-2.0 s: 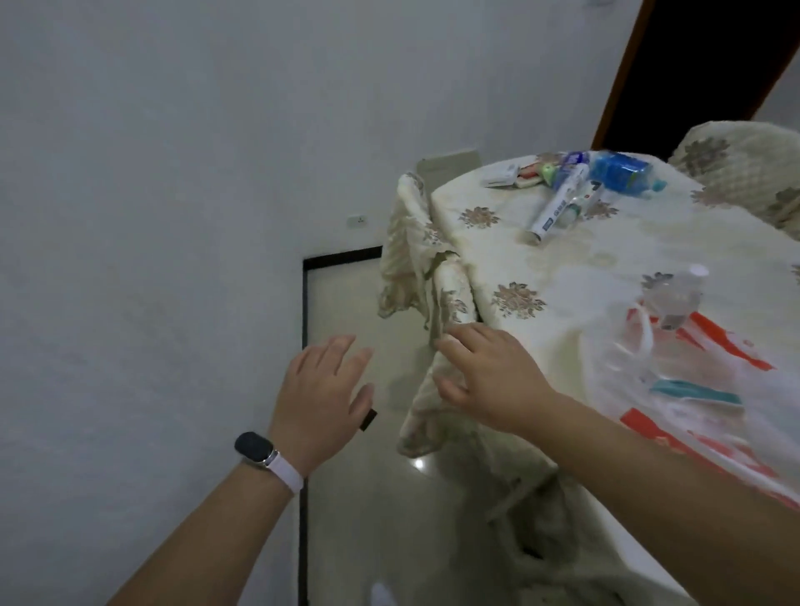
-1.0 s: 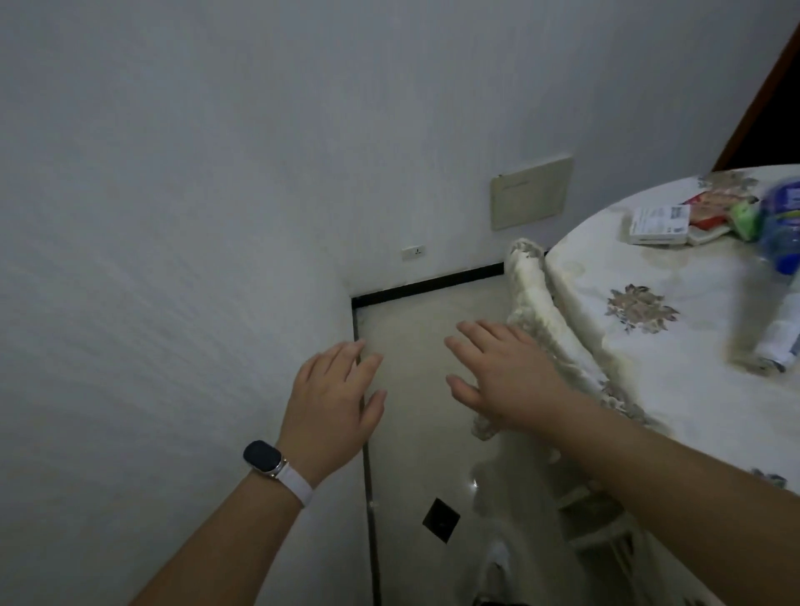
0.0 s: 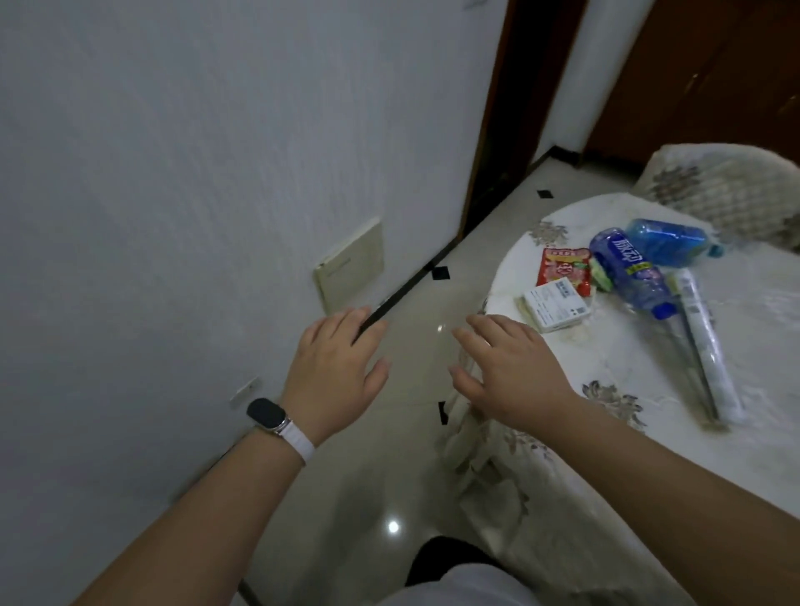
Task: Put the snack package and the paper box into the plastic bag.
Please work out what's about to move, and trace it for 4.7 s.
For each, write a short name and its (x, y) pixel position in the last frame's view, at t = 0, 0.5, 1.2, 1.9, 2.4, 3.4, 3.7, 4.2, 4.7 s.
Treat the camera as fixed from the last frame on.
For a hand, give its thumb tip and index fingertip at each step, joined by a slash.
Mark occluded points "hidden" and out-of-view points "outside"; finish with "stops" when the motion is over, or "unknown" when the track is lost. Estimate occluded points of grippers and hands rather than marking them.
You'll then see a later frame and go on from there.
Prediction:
red snack package: (565, 270) (565, 270) (565, 270) (565, 270) (565, 272) (537, 283) (535, 293) (504, 305) (463, 376)
white paper box: (556, 304) (556, 304) (556, 304) (556, 304) (555, 301) (545, 268) (523, 270) (472, 295) (361, 355)
left hand: (382, 358)/(376, 327) (397, 234)/(395, 217) (496, 189)/(506, 179) (550, 231)/(563, 236) (577, 247)/(589, 244) (547, 259)/(552, 264) (543, 266)/(544, 272) (508, 275)/(517, 280) (449, 322)/(476, 354)
right hand: (456, 368)/(461, 337) (439, 246)/(447, 236) (536, 219)/(552, 224) (551, 282)/(574, 301) (545, 287)/(579, 326) (532, 262)/(535, 271) (516, 264)/(515, 273) (462, 288)/(461, 303) (354, 350)/(346, 356)

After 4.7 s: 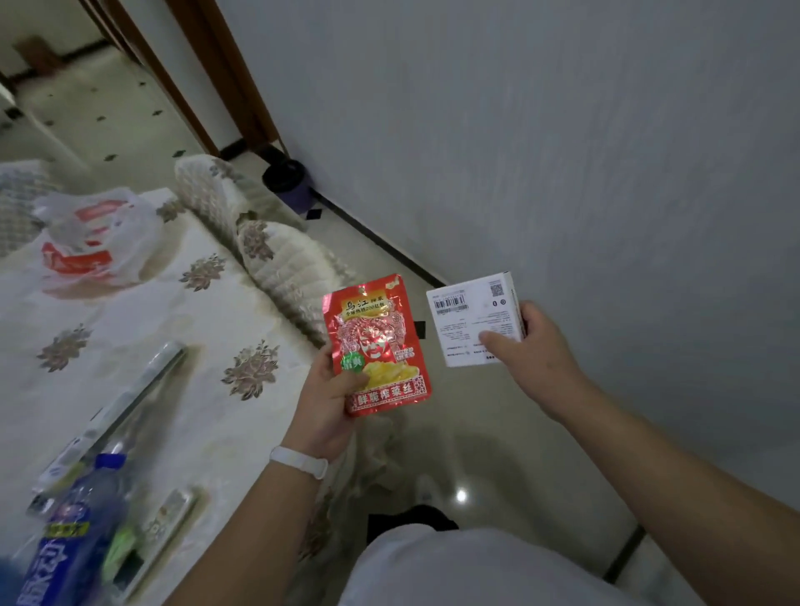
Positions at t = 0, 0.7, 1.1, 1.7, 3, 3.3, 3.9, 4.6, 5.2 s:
red snack package: (376, 345) (409, 164) (360, 143) (289, 99) (167, 98) (134, 97) (88, 153) (68, 222) (117, 233)
white paper box: (476, 321) (496, 171) (436, 149) (345, 90) (200, 81) (161, 81) (96, 129) (49, 191) (95, 225)
left hand: (374, 378)/(359, 341) (410, 178)/(403, 161) (361, 150)/(352, 139) (296, 102)/(281, 98) (171, 94)/(159, 95) (141, 89)/(125, 92) (92, 140)/(74, 145) (72, 207)/(54, 206) (106, 217)/(105, 222)
right hand: (484, 334)/(492, 319) (497, 162)/(503, 150) (436, 136)/(440, 129) (348, 78)/(348, 72) (199, 70)/(197, 67) (162, 70)/(159, 68) (98, 118)/(89, 113) (48, 176)/(38, 179) (87, 210)/(79, 221)

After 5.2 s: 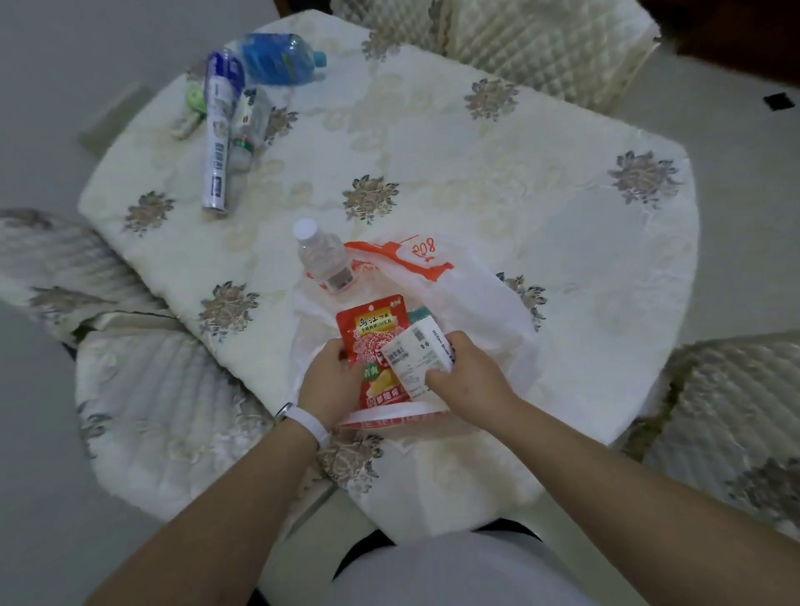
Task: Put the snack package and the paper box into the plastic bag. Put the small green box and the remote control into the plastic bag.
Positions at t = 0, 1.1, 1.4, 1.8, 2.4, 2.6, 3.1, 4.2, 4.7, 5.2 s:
left hand: (363, 351)/(362, 342) (257, 473)/(257, 428) (83, 582)/(79, 532) outside outside outside outside outside (31, 18)/(45, 7) outside
right hand: (427, 371)/(436, 347) (293, 460)/(303, 415) (132, 564)/(152, 507) outside outside outside outside outside (42, 32)/(69, 31) (79, 25)/(110, 37)

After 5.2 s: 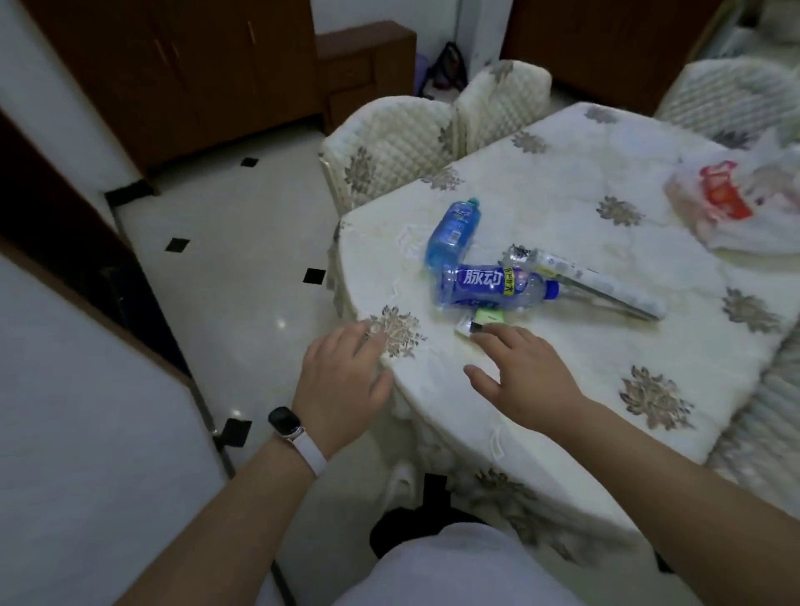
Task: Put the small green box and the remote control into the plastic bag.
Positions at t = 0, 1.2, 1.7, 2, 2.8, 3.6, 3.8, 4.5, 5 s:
small green box: (489, 317) (505, 321) (522, 334) (519, 352) (609, 468) outside outside outside outside
white remote control: (470, 326) (493, 361) (510, 401) (541, 430) outside outside outside outside outside
left hand: (380, 371)/(377, 341) (485, 331)/(498, 326) (493, 342)/(514, 337) (508, 352)/(525, 342) (619, 468)/(613, 453) outside outside outside outside
right hand: (471, 369)/(477, 343) (481, 371)/(508, 363) (480, 411)/(508, 427) (504, 422)/(526, 444) outside outside outside outside outside

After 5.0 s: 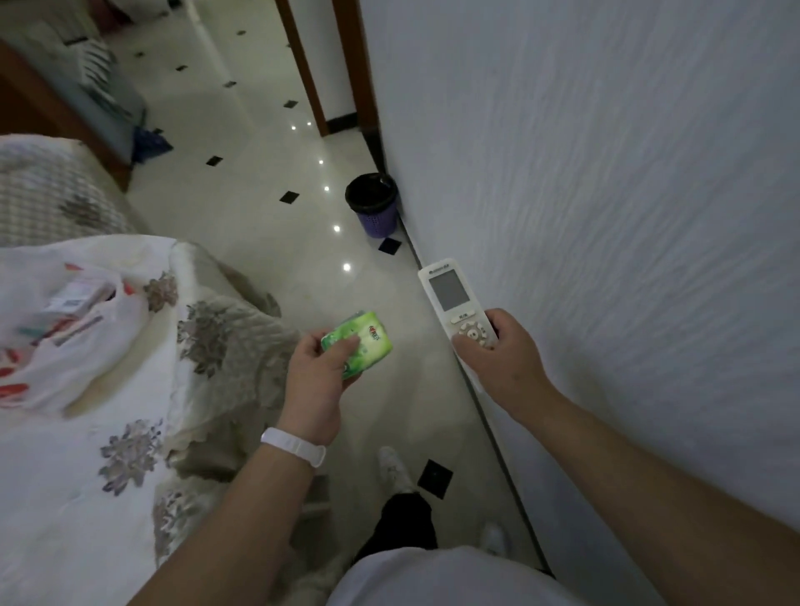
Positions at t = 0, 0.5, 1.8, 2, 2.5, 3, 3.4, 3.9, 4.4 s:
small green box: (358, 344) (277, 216) (185, 130) (151, 124) (62, 171) (37, 244) (43, 264) (60, 307) (69, 318)
white remote control: (459, 312) (340, 171) (217, 75) (168, 65) (56, 114) (20, 206) (4, 234) (11, 257) (29, 299)
left hand: (356, 337)/(341, 334) (272, 209)/(260, 206) (178, 120)/(171, 119) (143, 116)/(136, 116) (51, 164)/(43, 166) (21, 234)/(17, 239) (34, 255)/(27, 260) (56, 297)/(48, 307) (82, 305)/(76, 316)
right hand: (457, 337)/(467, 336) (344, 194)/(352, 191) (223, 88)/(226, 85) (179, 80)/(180, 76) (75, 123)/(72, 118) (31, 198)/(27, 195) (12, 210)/(5, 210) (19, 232)/(13, 233) (37, 279)/(32, 280)

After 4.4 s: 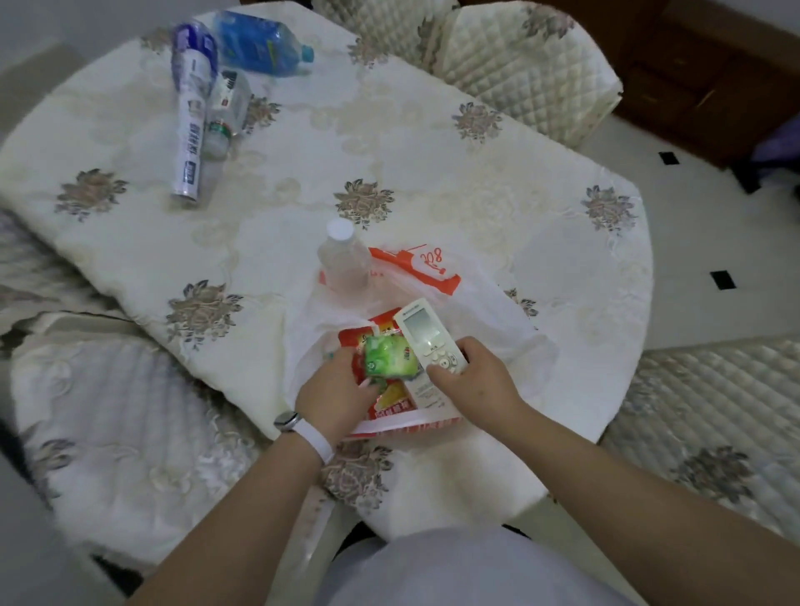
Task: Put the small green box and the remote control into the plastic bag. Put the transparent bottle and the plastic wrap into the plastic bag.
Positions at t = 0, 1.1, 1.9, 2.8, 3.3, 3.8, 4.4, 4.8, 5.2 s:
white remote control: (431, 340) (334, 371) (325, 349) (325, 349) hidden hidden hidden hidden hidden
white and red plastic bag: (412, 337) (422, 334) (402, 308) (402, 308) hidden hidden hidden hidden hidden
left hand: (380, 379)/(368, 365) (293, 388)/(297, 395) (323, 510)/(286, 465) outside outside outside outside outside outside
right hand: (430, 365)/(445, 358) (351, 400)/(359, 390) (379, 472)/(362, 412) outside outside outside outside outside outside

